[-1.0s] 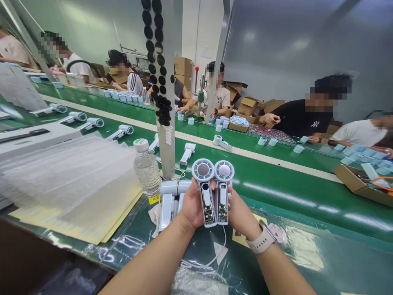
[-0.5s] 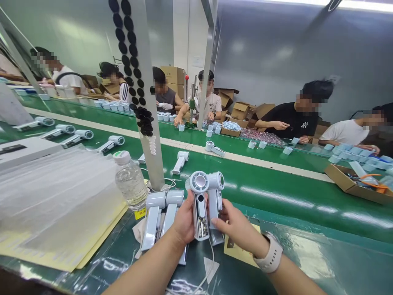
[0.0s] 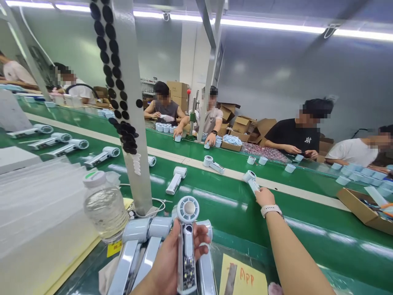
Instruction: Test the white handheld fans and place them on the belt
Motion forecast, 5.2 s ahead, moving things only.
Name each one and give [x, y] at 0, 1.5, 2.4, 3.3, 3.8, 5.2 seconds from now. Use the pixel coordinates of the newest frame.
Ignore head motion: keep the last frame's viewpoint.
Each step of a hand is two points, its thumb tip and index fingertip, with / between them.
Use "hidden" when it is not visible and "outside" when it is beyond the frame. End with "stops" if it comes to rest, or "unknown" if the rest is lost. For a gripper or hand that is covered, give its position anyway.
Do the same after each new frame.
white handheld fan: [187, 239] [170, 220] [164, 231] [177, 232] [198, 230] [195, 230]
white handheld fan: [252, 182] [228, 185] stops
white handheld fan: [176, 179] [191, 216] [192, 207] [199, 214] [238, 228] [231, 230]
left hand: [183, 217]/[196, 232] [168, 215]/[182, 216] [150, 223]/[176, 236] [172, 228]/[192, 220] [198, 229]/[208, 231] [204, 251]/[204, 228]
right hand: [251, 187]/[254, 187] [199, 279]/[191, 269] [190, 284]/outside [206, 281]/outside [224, 265]/[229, 240] [224, 263]/[222, 248]

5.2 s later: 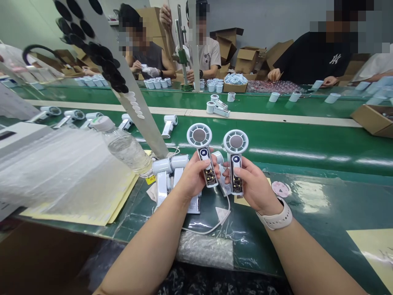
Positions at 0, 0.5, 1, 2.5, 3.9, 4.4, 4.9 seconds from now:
white handheld fan: [203, 152] [206, 153] [209, 155] [214, 159] [175, 163] [199, 175] [233, 161]
white handheld fan: [236, 157] [237, 157] [239, 157] [253, 161] hidden [244, 169] [253, 156]
left hand: [212, 162]/[211, 151] [215, 163]/[213, 152] [218, 166]/[216, 158] [209, 152]/[224, 156] [193, 178]/[203, 168] [207, 175]/[216, 153] [216, 168]/[218, 149]
right hand: [230, 167]/[228, 161] [232, 166]/[229, 160] [233, 165]/[231, 159] [260, 158]/[249, 158] unknown

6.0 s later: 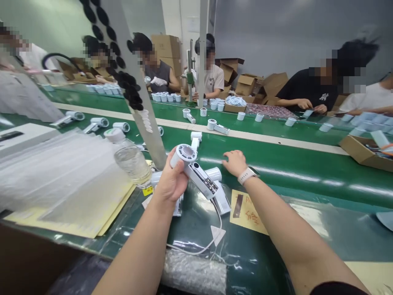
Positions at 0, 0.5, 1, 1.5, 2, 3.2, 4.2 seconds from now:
white handheld fan: [193, 168] [189, 170] [186, 168] [182, 165] [183, 167] [178, 169] [185, 170]
white handheld fan: [195, 141] [183, 142] [151, 182] hidden hidden hidden hidden
white charging cable: [212, 241] [212, 241] [213, 237] [210, 247] [210, 245] [206, 250] [210, 251]
left hand: [184, 160]/[182, 151] [180, 154]/[190, 161] [175, 157]/[192, 163] [166, 154]/[189, 162] [169, 157]/[191, 170] [160, 157]/[188, 171] [167, 166]/[193, 174]
right hand: [223, 160]/[223, 157] [193, 154]/[194, 152] [212, 195]/[211, 200] [214, 200]/[208, 197] [200, 199]/[203, 208] [202, 197]/[202, 210] [209, 192]/[207, 207]

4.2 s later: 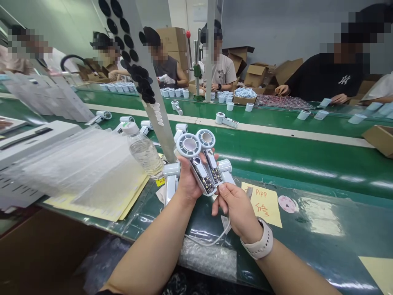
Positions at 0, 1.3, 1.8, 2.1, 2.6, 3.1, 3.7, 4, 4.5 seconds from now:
white handheld fan: [195, 161] [207, 155] [213, 157] [215, 158] [213, 159] [215, 159] [216, 160] [215, 159] [226, 164]
white handheld fan: [209, 154] [250, 163] [244, 167] [244, 165] [242, 164] [243, 166] [242, 167] [246, 167] [253, 170]
white charging cable: [221, 236] [228, 220] stops
left hand: [179, 156]/[204, 164] [213, 156]/[215, 150] [225, 171]/[219, 157] [225, 172]/[221, 156] [223, 171]/[219, 156] [224, 168]/[221, 158] [225, 170]/[222, 160] [216, 156]/[214, 159] [220, 168]/[218, 157]
right hand: [219, 181]/[217, 196] [239, 169]/[242, 164] [235, 173]/[237, 169] [236, 174]/[238, 168] [236, 176]/[237, 169] [238, 173]/[238, 170] [237, 173]/[238, 170] [250, 163]/[239, 171] [259, 163]/[246, 162]

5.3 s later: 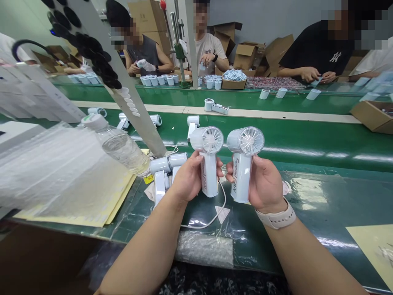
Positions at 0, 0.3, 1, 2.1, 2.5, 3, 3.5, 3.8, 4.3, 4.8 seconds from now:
white handheld fan: [208, 158] [211, 157] [215, 158] [217, 170] [218, 174] [316, 165] outside hidden hidden hidden
white handheld fan: [243, 161] [244, 157] [245, 159] [317, 181] [249, 180] [337, 167] outside hidden hidden hidden
white handheld fan: hidden hidden hidden hidden hidden [210, 159] [211, 162] [203, 157] [198, 158] [193, 151]
white handheld fan: [193, 125] [193, 125] [193, 125] [193, 125] [193, 125] [193, 125] [193, 125] [193, 125] [210, 126] [229, 134]
white charging cable: [219, 213] [219, 213] [219, 213] [219, 213] [219, 213] [219, 213] [219, 213] [219, 213] [219, 213] [222, 205]
left hand: [207, 153]/[212, 155] [210, 157]/[209, 149] [218, 165]/[213, 152] unknown
right hand: [252, 154]/[243, 154] [254, 151]/[245, 144] [250, 155]/[243, 146] [284, 187]/[277, 173] [241, 187]/[251, 155] [320, 181]/[337, 160] outside [246, 152]/[246, 145] [217, 147]/[214, 141] [214, 178]/[207, 169]

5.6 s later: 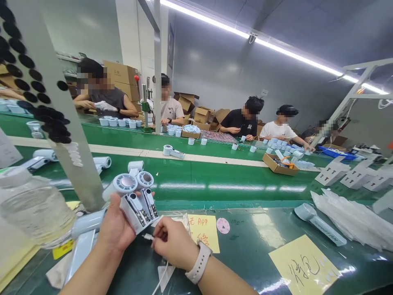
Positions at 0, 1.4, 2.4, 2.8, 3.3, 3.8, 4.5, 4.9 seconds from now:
white handheld fan: [128, 202] [122, 210] [128, 205] [154, 204] [150, 201] [151, 201] [148, 203] [151, 203]
white handheld fan: [146, 195] [134, 203] [138, 202] [170, 203] [171, 205] [171, 206] [168, 211] [167, 211]
white charging cable: [165, 270] [154, 294] outside [159, 280] stops
left hand: [116, 196]/[138, 194] [96, 207]/[134, 210] [113, 200]/[141, 201] [146, 207]/[160, 204] [158, 215]/[159, 198] [157, 216]/[161, 198] [156, 211]/[159, 199] [158, 212]/[161, 199]
right hand: [153, 245]/[150, 239] [151, 231]/[153, 247] [159, 225]/[160, 243] [167, 220]/[173, 203] [174, 217]/[176, 208] [175, 217]/[175, 210] [174, 215]/[173, 215] [174, 215]/[173, 215]

